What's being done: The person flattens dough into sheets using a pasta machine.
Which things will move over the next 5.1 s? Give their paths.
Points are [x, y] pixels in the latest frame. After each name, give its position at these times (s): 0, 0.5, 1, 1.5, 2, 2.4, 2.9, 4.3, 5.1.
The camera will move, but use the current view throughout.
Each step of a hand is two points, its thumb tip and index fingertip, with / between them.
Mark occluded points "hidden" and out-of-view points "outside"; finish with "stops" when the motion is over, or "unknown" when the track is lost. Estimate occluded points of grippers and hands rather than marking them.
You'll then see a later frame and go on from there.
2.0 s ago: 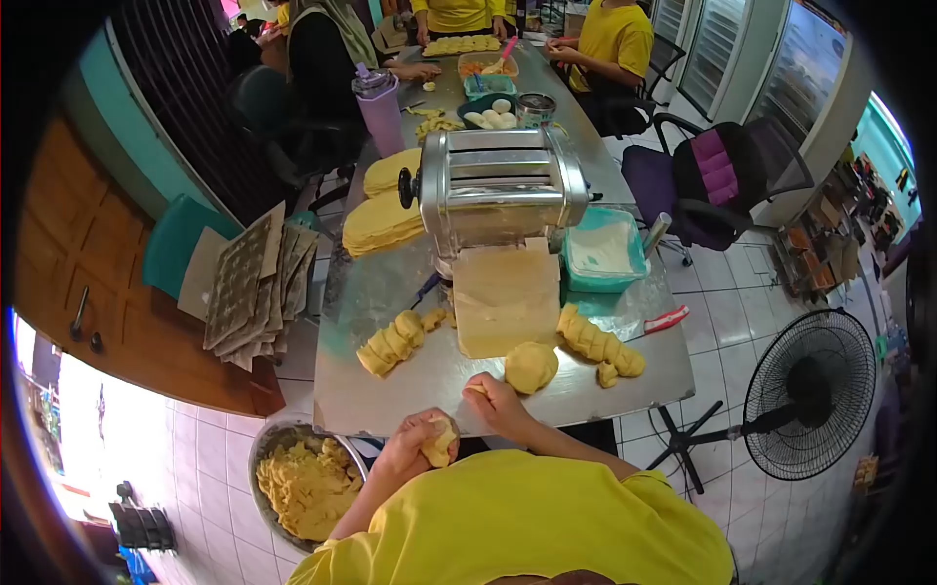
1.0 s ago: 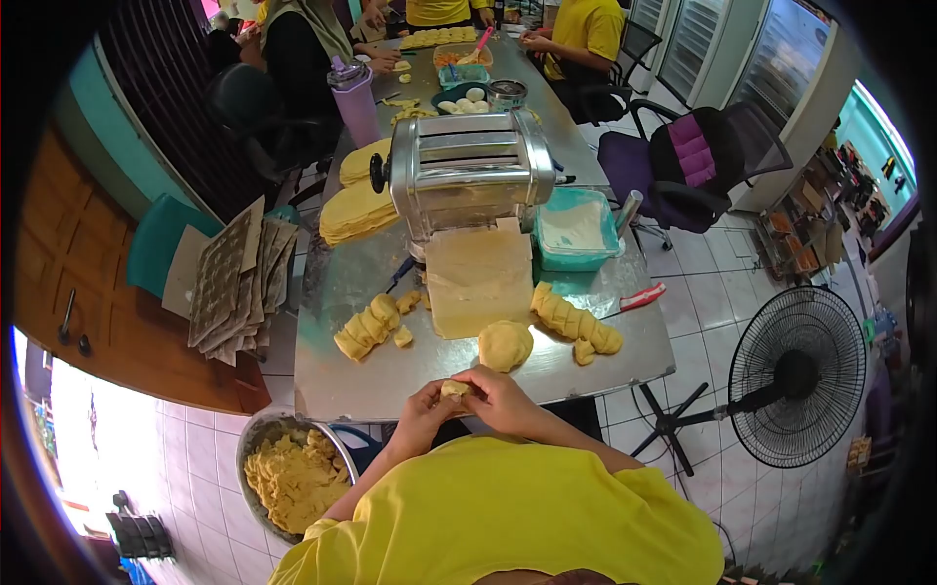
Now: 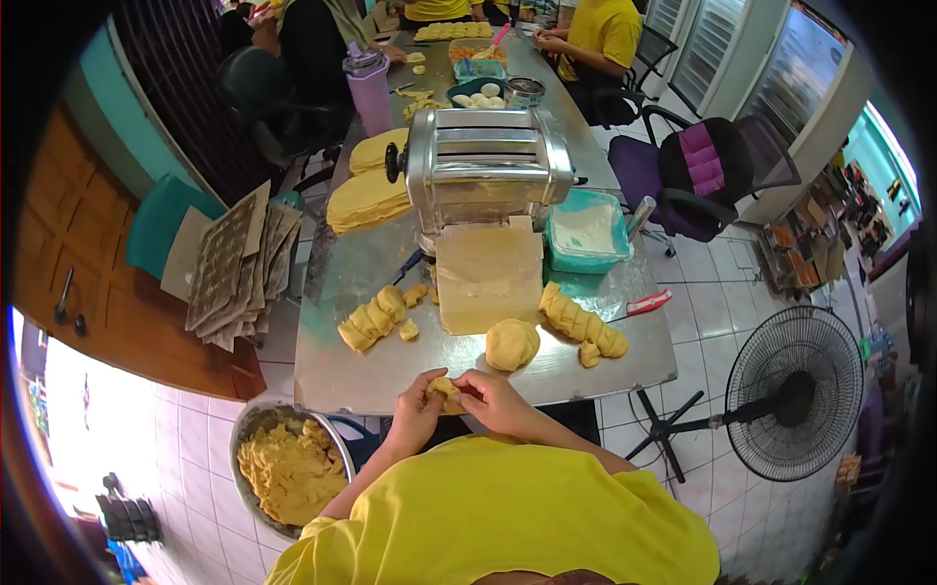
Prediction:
yellow dough portion: [445, 392] [449, 389] [452, 391] [453, 390] [445, 411] [447, 417] [421, 388] [455, 377] [463, 388]
left hand: [439, 394]/[443, 373] [452, 395]/[449, 368] [453, 391]/[454, 374] [456, 395]/[448, 382] [446, 388]/[463, 393] [452, 390]/[462, 397] [428, 379]/[434, 369] [454, 385]/[456, 375] [462, 391]/[453, 367]
right hand: [455, 402]/[454, 385] [456, 391]/[449, 378] [460, 400]/[450, 372] [463, 390]/[465, 375] [456, 403]/[443, 382] [457, 388]/[458, 397] [475, 366]/[474, 356] [458, 381]/[463, 357] [469, 381]/[463, 366]

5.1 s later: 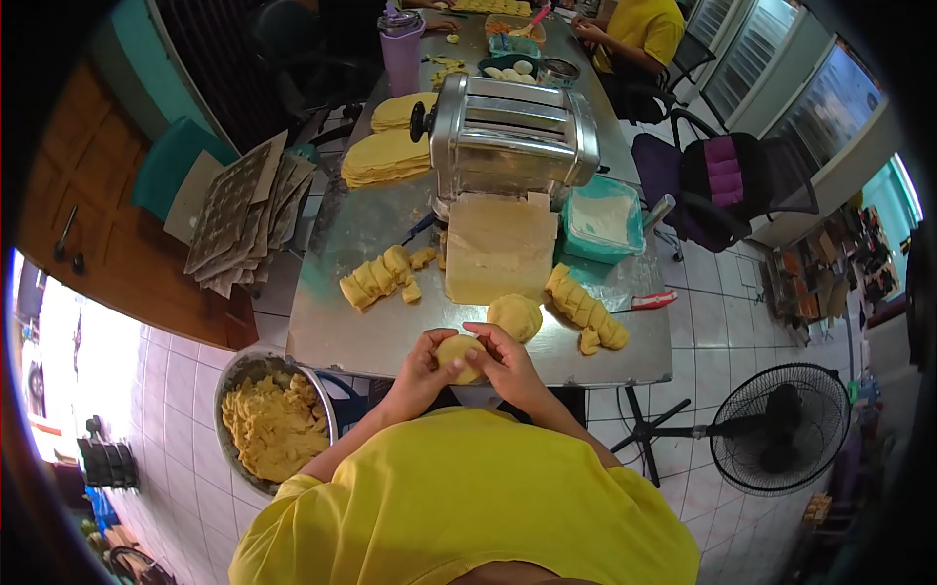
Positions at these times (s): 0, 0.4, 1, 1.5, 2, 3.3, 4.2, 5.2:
yellow dough portion: [460, 358] [458, 363] [448, 350] [444, 366] [420, 361] [423, 336] stops
yellow dough portion: [395, 263] [395, 263] [395, 263] [395, 263] [395, 263] [392, 259] [371, 263] [379, 273]
small dough scrap: [411, 291] [411, 291] [411, 291] [411, 291] [411, 291] [410, 284] [419, 250] hidden
small dough scrap: [423, 257] [423, 257] [423, 257] [423, 257] [423, 257] hidden [408, 232] hidden
left hand: [459, 360]/[453, 335] [460, 371]/[453, 359] [443, 346]/[437, 325] [451, 372]/[449, 356] [407, 314]/[430, 339] [394, 276]/[392, 255] [361, 277]/[348, 262] [373, 287]/[360, 264]
right hand: [468, 351]/[463, 336] [458, 361]/[461, 353] [453, 355]/[451, 324] [454, 361]/[456, 355] [429, 363]/[424, 326] [401, 294]/[406, 262] [403, 231]/[404, 226] [386, 242]/[396, 243]

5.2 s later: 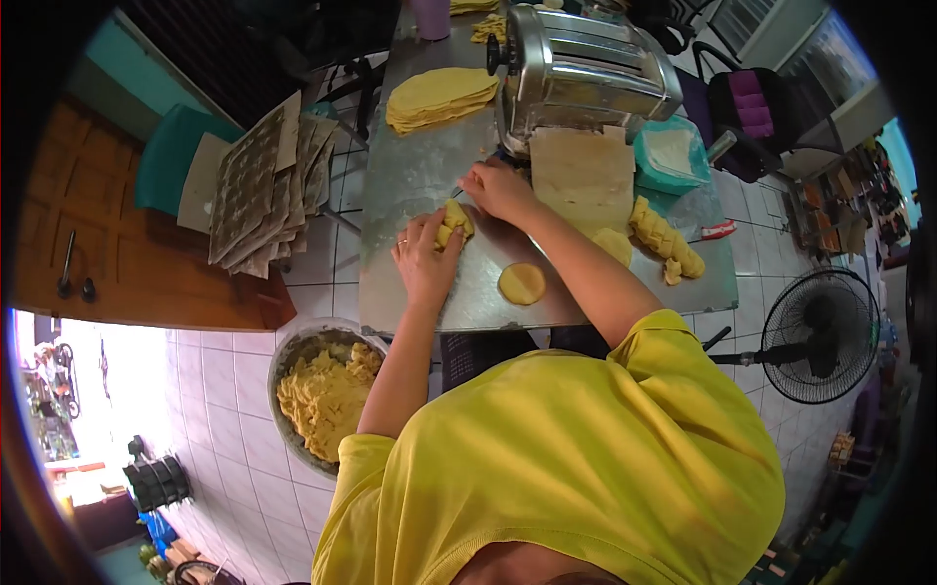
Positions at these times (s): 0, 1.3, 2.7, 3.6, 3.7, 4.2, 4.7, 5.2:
yellow dough portion: [455, 219] [568, 242] [500, 297] [552, 304] [552, 303] [558, 310] [566, 313] [536, 270]
left hand: [459, 235]/[440, 212] [564, 248]/[558, 223] [497, 287]/[498, 284] [550, 273]/[566, 286] [550, 272]/[564, 288] [544, 276]/[555, 290] [562, 283]/[569, 292] [538, 271]/[535, 243]
right hand: [464, 185]/[471, 185] [576, 239]/[567, 226] [514, 291]/[497, 269] [557, 288]/[551, 273] [559, 286]/[551, 270] [562, 293]/[559, 285] [602, 263]/[597, 264] [657, 283]/[661, 265]

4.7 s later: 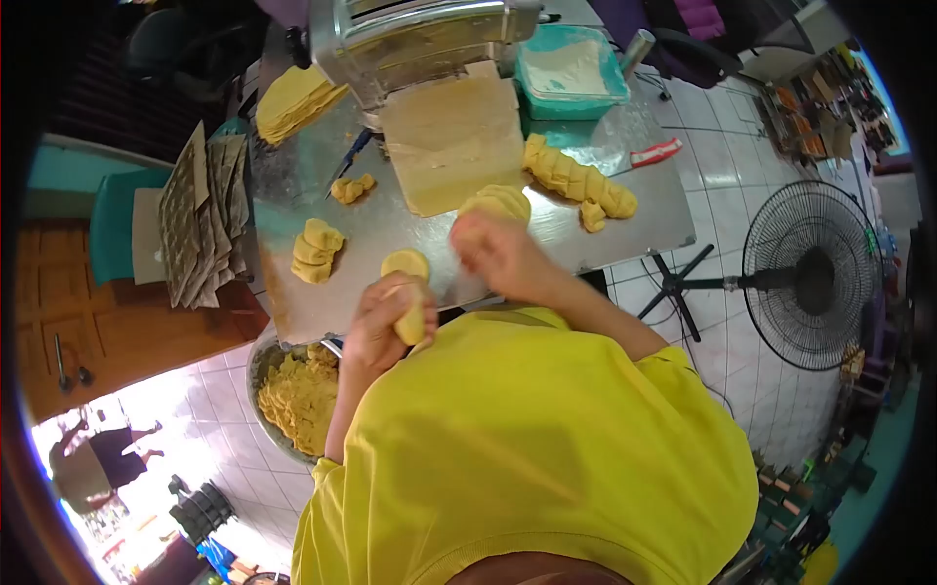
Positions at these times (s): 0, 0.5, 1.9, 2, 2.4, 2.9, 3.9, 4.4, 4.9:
yellow dough portion: [410, 319] [391, 266] [416, 257] [419, 259] [414, 267] [414, 270] [388, 299] [376, 308] [359, 296]
left hand: [399, 286]/[421, 288] [395, 266]/[391, 233] [406, 253]/[405, 238] [416, 259]/[417, 246] [418, 259]/[402, 244] [419, 268]/[413, 255] [325, 263]/[362, 275] [319, 279]/[358, 284] [333, 279]/[365, 263]
right hand: [457, 245]/[457, 244] [568, 237]/[565, 216] [424, 261]/[425, 249] [426, 268]/[427, 252] [420, 258]/[419, 238] [409, 259]/[421, 254] [379, 293]/[383, 283] [369, 316]/[368, 295] [383, 324]/[368, 306]

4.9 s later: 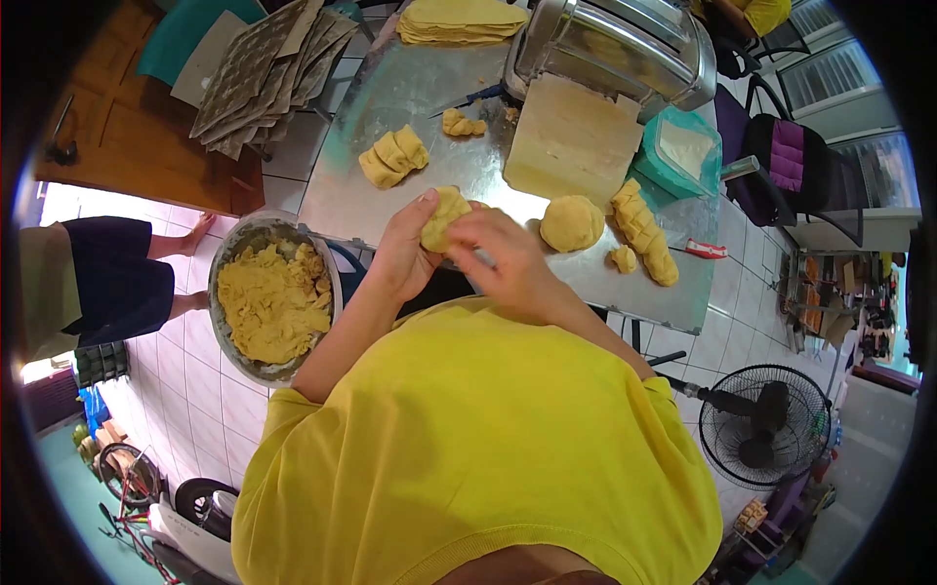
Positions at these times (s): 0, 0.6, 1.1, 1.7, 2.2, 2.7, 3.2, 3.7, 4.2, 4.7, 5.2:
yellow dough portion: [476, 208] [476, 208] [476, 208] [476, 208] [476, 208] [476, 208] [476, 208] [476, 208] [476, 208] [464, 225] [556, 232]
yellow dough portion: [444, 218] [462, 261] [465, 276] [428, 206] [402, 217] [403, 211] [463, 205] [464, 245] [466, 189] [396, 240] [439, 235]
small dough lump: [621, 259] [621, 259] [621, 259] [625, 256] [620, 204] [450, 122] [464, 116] stops
left hand: [424, 187]/[458, 193] [449, 225]/[474, 232] [480, 259]/[489, 260] [437, 198]/[439, 185] [406, 202]/[412, 193] [401, 207]/[404, 189] [439, 204]/[447, 180] [464, 242]/[462, 232] [437, 172]/[446, 174] [366, 180]/[386, 213] [420, 175]/[437, 212]
right hand: [456, 256]/[455, 231] [472, 249]/[471, 227] [476, 277]/[481, 265] [632, 253]/[638, 240] [615, 209]/[625, 185] [466, 139]/[447, 119] [472, 224]/[471, 204] [474, 241]/[477, 232] [469, 171]/[470, 176] [463, 235]/[477, 214] [551, 232]/[599, 199]

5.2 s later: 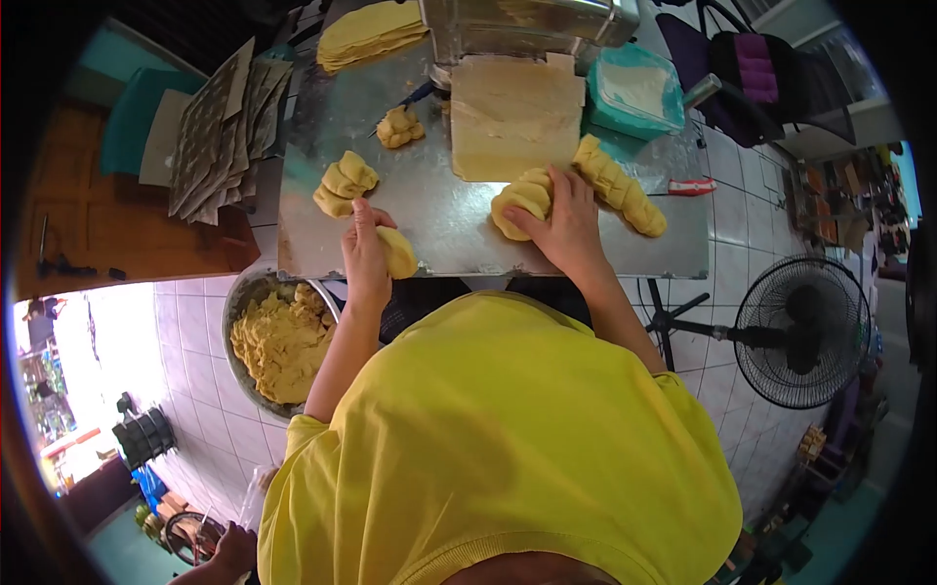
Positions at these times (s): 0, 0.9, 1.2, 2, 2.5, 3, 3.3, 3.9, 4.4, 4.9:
yellow dough portion: [515, 214] [492, 219] [332, 102] [310, 129] stops
yellow dough portion: [394, 252] hidden hidden [294, 174] [299, 170] stops
yellow dough portion: [357, 170] [357, 170] [357, 170] [362, 174] [418, 194] [431, 226] [446, 232] [453, 226] [458, 234] [456, 233]
stack of dough discs: [526, 202] [498, 213] [337, 114] [333, 124] stops
left hand: [359, 201]/[389, 229] [435, 228]/[426, 191] [429, 222]/[417, 185] [271, 152]/[273, 155] [309, 168]/[290, 150] [422, 239]/[421, 224] [437, 237]/[437, 218] [448, 238]/[450, 203] [452, 230]/[446, 207] [457, 239]/[455, 211]
right hand: [511, 215]/[551, 167] [485, 214]/[506, 185] [325, 92]/[338, 83] [362, 186]/[348, 160] [429, 199]/[410, 175] [444, 241]/[435, 209] [455, 228]/[449, 215] [459, 241]/[456, 202] [470, 235]/[460, 215] [469, 234]/[465, 208]

